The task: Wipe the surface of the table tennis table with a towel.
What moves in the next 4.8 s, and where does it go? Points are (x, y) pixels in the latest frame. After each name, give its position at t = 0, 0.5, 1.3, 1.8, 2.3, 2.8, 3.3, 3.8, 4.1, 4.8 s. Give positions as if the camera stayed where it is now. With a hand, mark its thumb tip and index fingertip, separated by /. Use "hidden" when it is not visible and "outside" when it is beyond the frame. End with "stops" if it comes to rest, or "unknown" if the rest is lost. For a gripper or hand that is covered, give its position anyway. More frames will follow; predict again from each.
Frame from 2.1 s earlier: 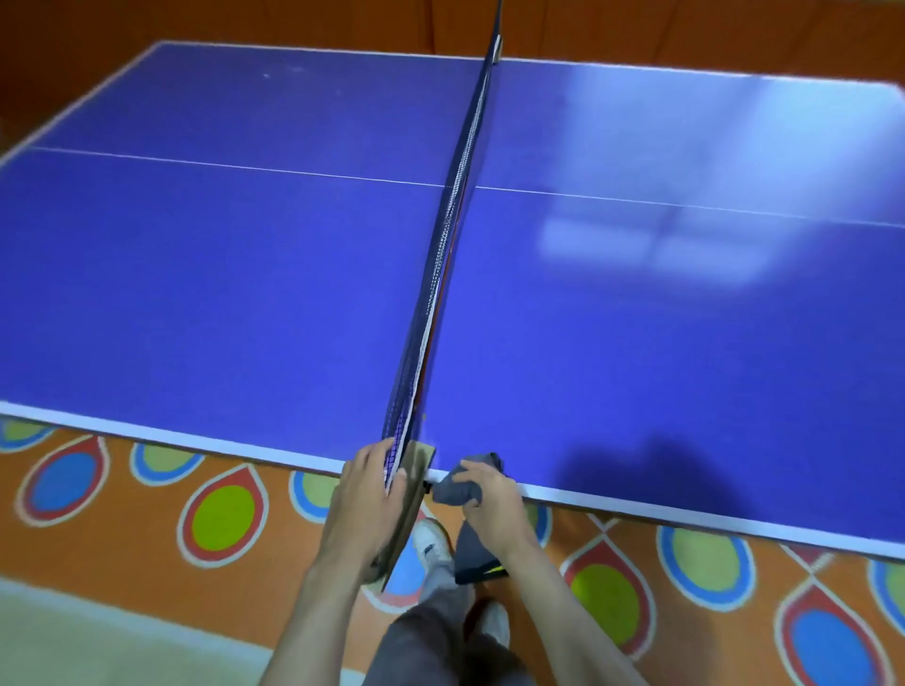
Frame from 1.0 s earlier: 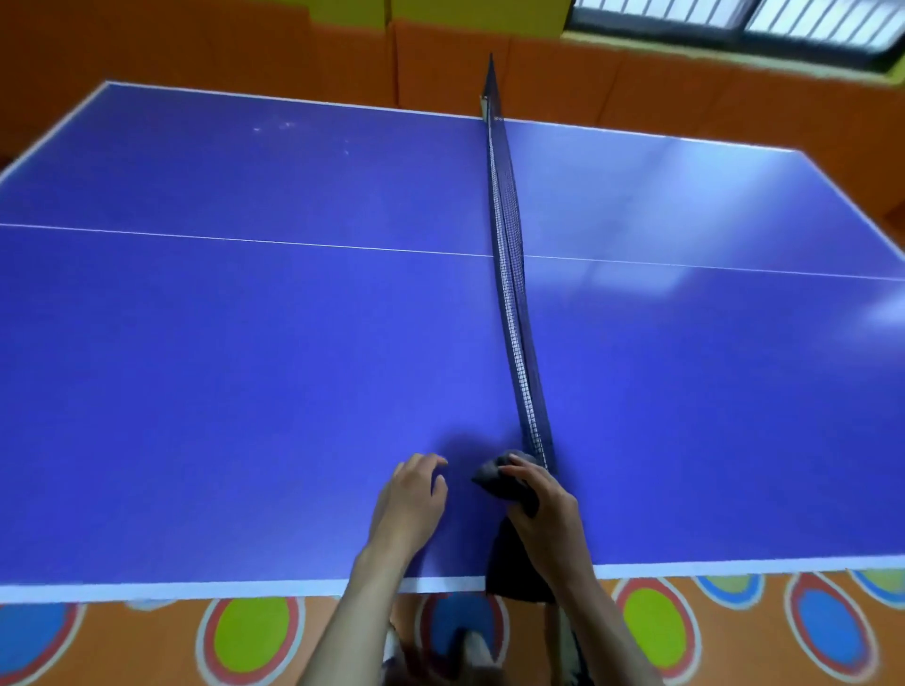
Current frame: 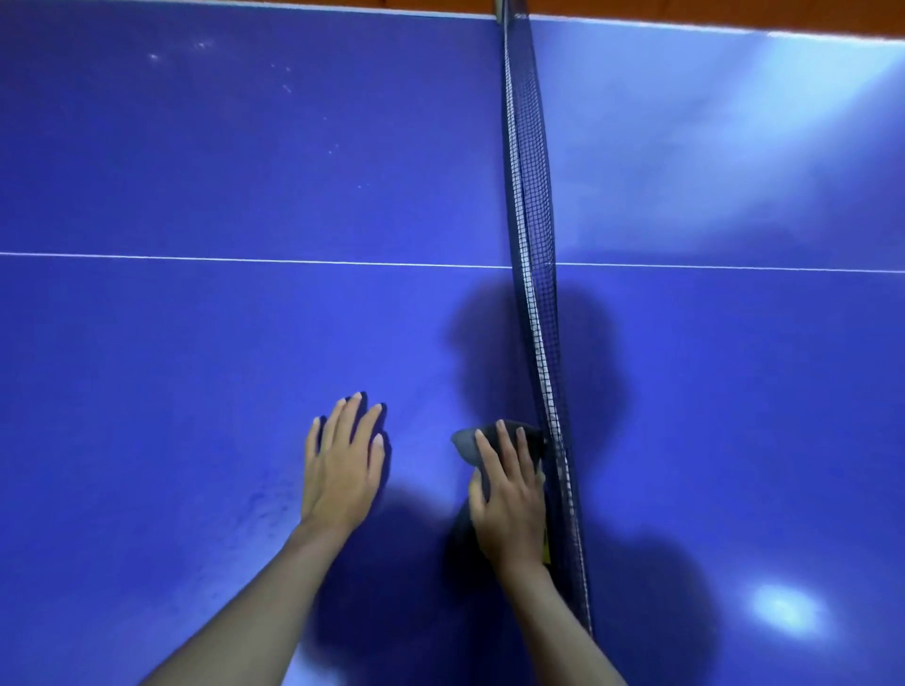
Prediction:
dark gray and yellow towel: (502, 492) (500, 314) (494, 458) (478, 322) (458, 373) (442, 455) (437, 302) (387, 470) (375, 463) (374, 314)
left hand: (373, 440)/(372, 415) (377, 401)/(371, 373) (372, 401)/(363, 379) (373, 399)/(364, 376) (370, 397)/(363, 373) (362, 396)/(361, 377) (369, 396)/(368, 368) (326, 386)/(331, 357) (273, 371)/(270, 350) (283, 372)/(277, 350)
right hand: (478, 478)/(480, 437) (480, 301)/(497, 269) (471, 457)/(473, 413) (454, 304)/(460, 279) (434, 357)/(435, 330) (418, 441)/(414, 409) (415, 285)/(414, 265) (363, 450)/(363, 417) (352, 445)/(348, 413) (355, 290)/(357, 270)

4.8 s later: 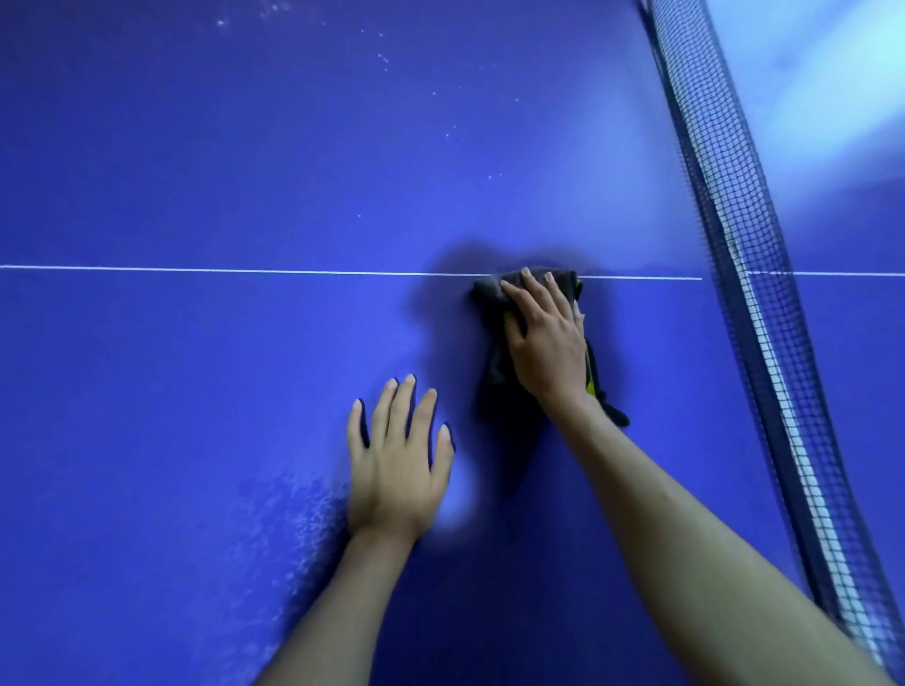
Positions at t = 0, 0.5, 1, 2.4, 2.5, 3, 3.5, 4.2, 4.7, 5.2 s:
dark gray and yellow towel: (534, 344) (469, 631) (471, 421) (385, 459) (396, 401) (384, 360) (343, 465) (322, 397) (331, 324) (299, 474)
left hand: (436, 426)/(419, 394) (362, 403)/(358, 367) (327, 379)/(317, 342) (245, 375)/(243, 340) (246, 374)/(241, 341) (241, 369)/(238, 340) (239, 369)/(234, 335) (237, 371)/(234, 333) (228, 374)/(233, 333) (188, 383)/(214, 345)
right hand: (511, 314)/(508, 286) (432, 604)/(426, 551) (447, 395)/(441, 361) (362, 429)/(351, 394) (372, 371)/(364, 342) (359, 339)/(358, 309) (319, 444)/(308, 406) (296, 378)/(290, 345) (300, 298)/(301, 274) (263, 449)/(267, 415)

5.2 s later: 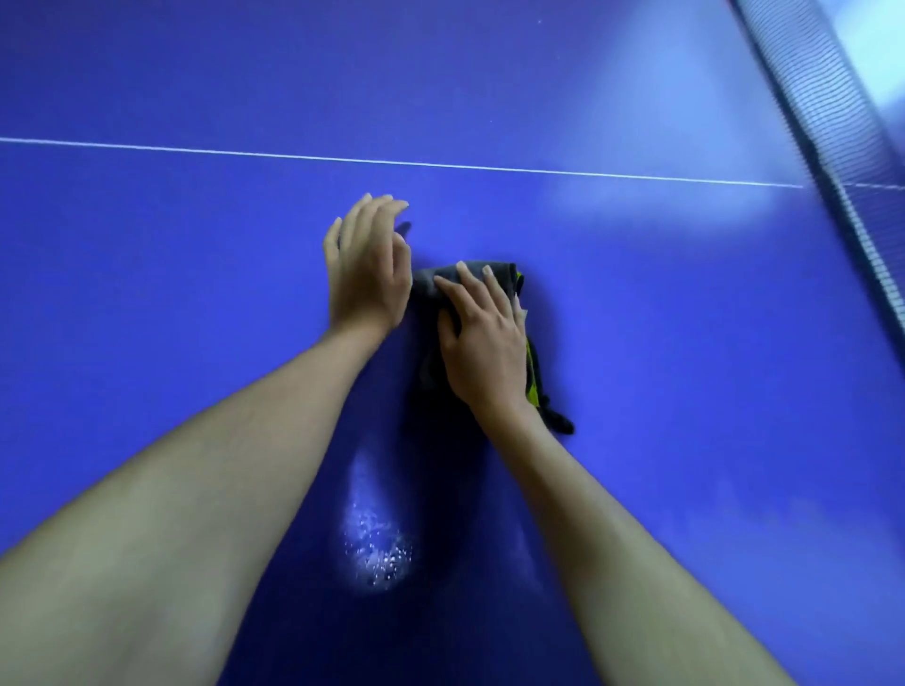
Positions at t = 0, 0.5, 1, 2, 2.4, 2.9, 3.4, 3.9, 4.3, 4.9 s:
dark gray and yellow towel: (477, 337) (459, 576) outside (544, 590) outside (624, 612) (640, 644) outside outside (720, 514)
left hand: (385, 240)/(396, 212) (373, 404)/(378, 370) outside/(361, 653) outside/(356, 637) outside/(366, 664) outside/(358, 646) outside/(356, 649) outside/(369, 665) outside (628, 667)/(607, 608)
right hand: (448, 309)/(442, 283) (424, 549)/(420, 497) outside (514, 566)/(506, 519) outside (597, 582)/(597, 534) (607, 612)/(599, 561) outside outside (690, 482)/(674, 448)

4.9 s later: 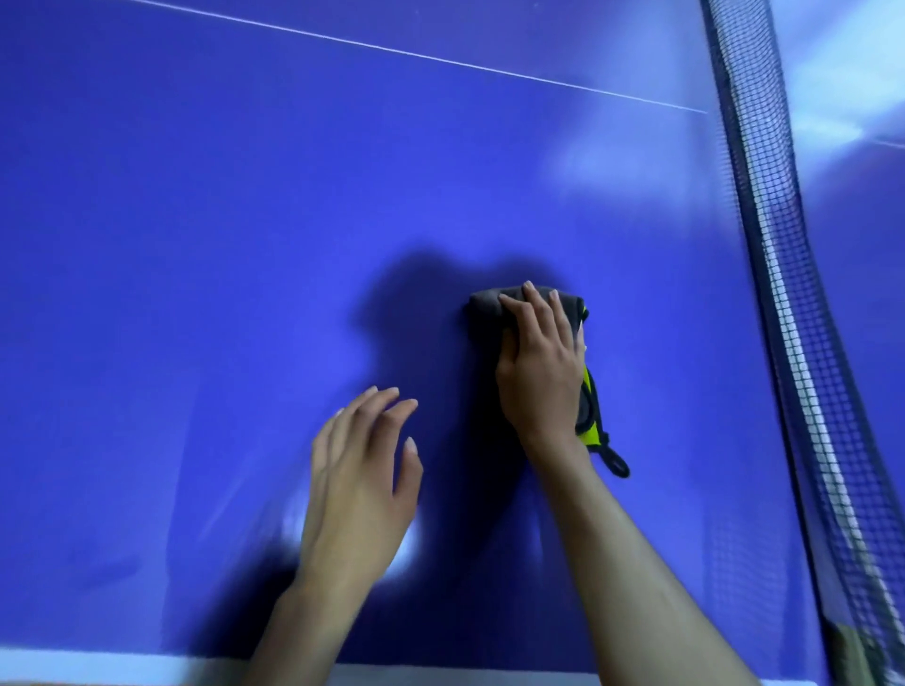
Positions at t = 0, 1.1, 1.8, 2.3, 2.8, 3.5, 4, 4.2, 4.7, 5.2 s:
dark gray and yellow towel: (537, 362) (568, 568) (610, 348) (641, 588) (675, 514) (689, 352) (762, 639) (779, 669) (780, 605) (629, 611)
left hand: (404, 443)/(404, 406) (436, 605)/(437, 551) (511, 483)/(509, 440) (529, 631)/(531, 578) (569, 607)/(570, 556) (613, 500)/(624, 459) (593, 640)/(580, 582) (570, 632)/(560, 580) (562, 596)/(548, 548) (444, 595)/(455, 551)
right hand: (515, 331)/(509, 304) (542, 524)/(537, 480) (589, 313)/(582, 283) (612, 551)/(613, 504) (652, 477)/(648, 441) (672, 324)/(664, 298) (735, 595)/(728, 545) (750, 619)/(745, 570) (756, 563)/(757, 516) (605, 572)/(610, 517)

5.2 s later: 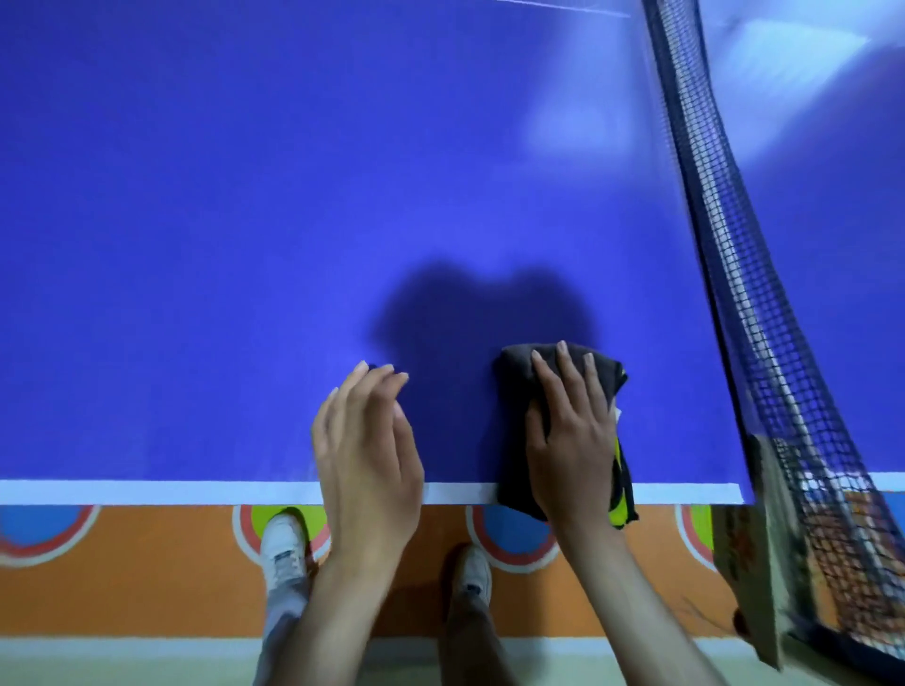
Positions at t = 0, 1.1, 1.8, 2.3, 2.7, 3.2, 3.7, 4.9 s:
dark gray and yellow towel: (561, 431) (167, 322) (522, 328) (699, 339) (672, 302) (444, 258) (216, 221) (546, 208)
left hand: (384, 407)/(395, 378) outside (360, 282)/(377, 278) (455, 268)/(470, 266) (398, 259)/(412, 256) (202, 229)/(226, 224) (43, 195)/(67, 185) (391, 154)/(408, 149)
right hand: (538, 402)/(542, 357) (149, 298)/(141, 253) (503, 303)/(498, 265) (685, 307)/(673, 278) (661, 273)/(656, 244) (431, 230)/(428, 201) (197, 200)/(199, 161) (532, 187)/(525, 154)

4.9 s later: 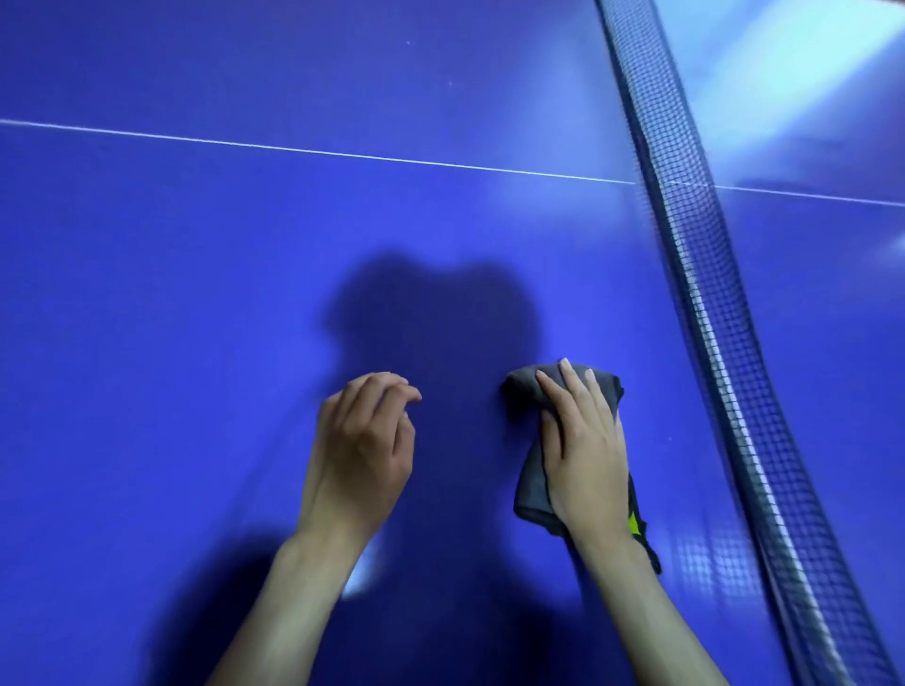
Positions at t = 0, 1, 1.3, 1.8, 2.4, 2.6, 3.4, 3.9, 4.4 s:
dark gray and yellow towel: (573, 450) (593, 373) (453, 366) (204, 356) (321, 300) (412, 305) (663, 292) (602, 224) (435, 219)
left hand: (391, 416)/(411, 403) (369, 386)/(386, 375) (216, 394)/(239, 380) outside/(5, 387) (142, 331)/(168, 320) (251, 319)/(272, 308) (450, 291)/(460, 287) (397, 266)/(409, 263) (231, 275)/(249, 268)
right hand: (553, 417)/(544, 379) (578, 343)/(575, 312) (436, 338)/(436, 302) (173, 325)/(182, 285) (300, 269)/(292, 240) (394, 276)/(384, 247) (646, 270)/(640, 242) (586, 202)/(584, 179) (418, 193)/(412, 166)

